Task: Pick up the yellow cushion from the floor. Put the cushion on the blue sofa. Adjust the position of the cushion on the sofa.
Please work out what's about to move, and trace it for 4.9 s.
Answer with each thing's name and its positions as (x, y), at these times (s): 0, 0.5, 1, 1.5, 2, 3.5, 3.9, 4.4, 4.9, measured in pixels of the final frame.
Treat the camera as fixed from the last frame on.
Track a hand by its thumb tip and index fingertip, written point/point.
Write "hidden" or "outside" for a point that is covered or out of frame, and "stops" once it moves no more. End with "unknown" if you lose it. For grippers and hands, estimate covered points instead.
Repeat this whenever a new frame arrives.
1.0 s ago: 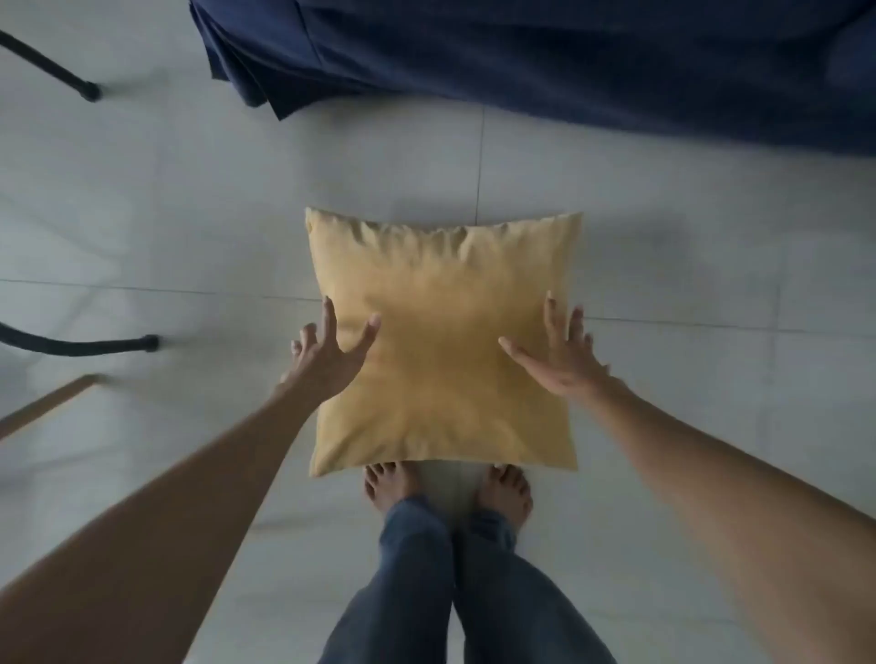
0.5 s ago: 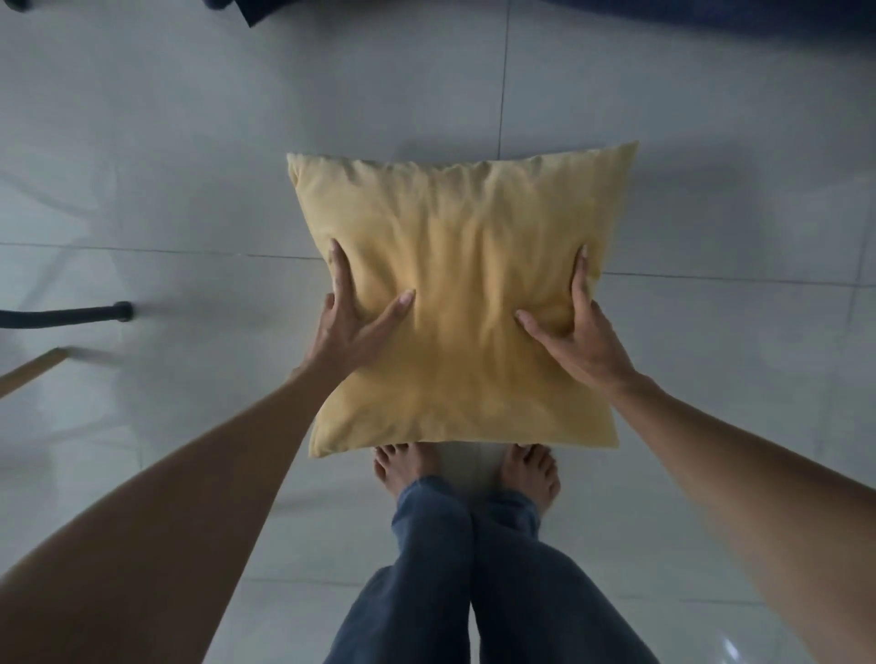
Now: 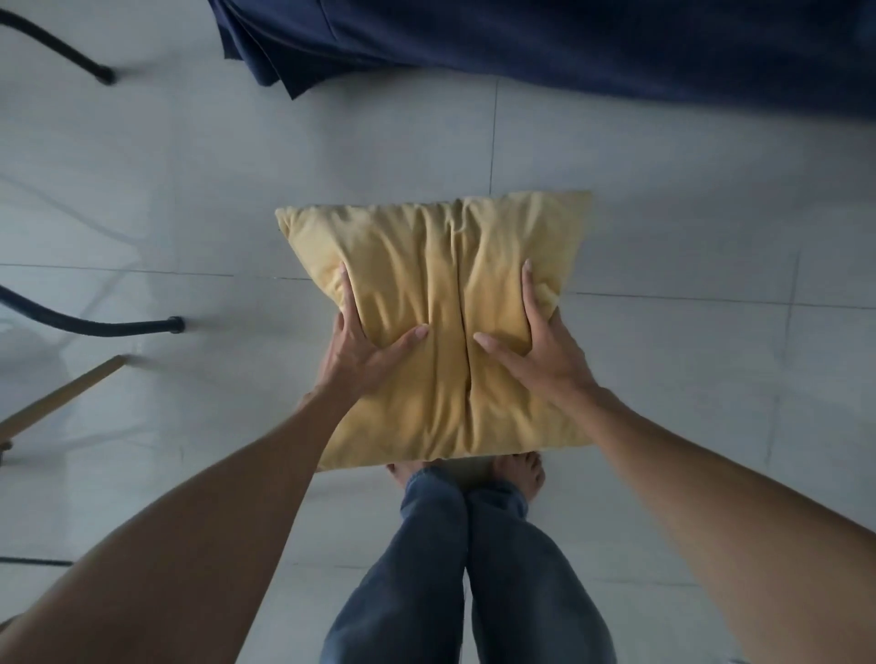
left hand: (429, 330)/(340, 264) (413, 321)/(262, 210) unknown
right hand: (475, 333)/(532, 259) (515, 318)/(631, 184) unknown

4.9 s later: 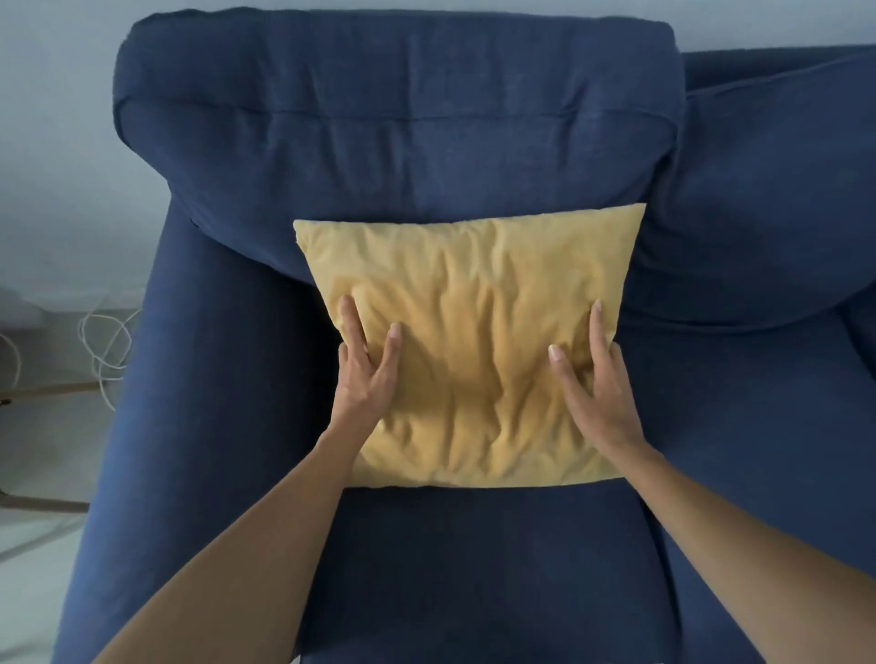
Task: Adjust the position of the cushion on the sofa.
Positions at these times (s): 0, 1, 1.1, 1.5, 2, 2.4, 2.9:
yellow cushion: (474, 353) (474, 322) (473, 322) (479, 322) (471, 308) (473, 316) (473, 316)
left hand: (405, 322)/(347, 292) (349, 232)/(334, 258) (331, 235)/(327, 262) (313, 247)/(326, 278) (292, 233)/(309, 266) (354, 270)/(319, 238) (404, 444)/(388, 393)
right hand: (556, 346)/(602, 298) (608, 267)/(642, 242) (625, 266)/(651, 234) (641, 251)/(646, 220) (643, 251)/(649, 221) (600, 288)/(614, 250) (529, 457)/(533, 411)

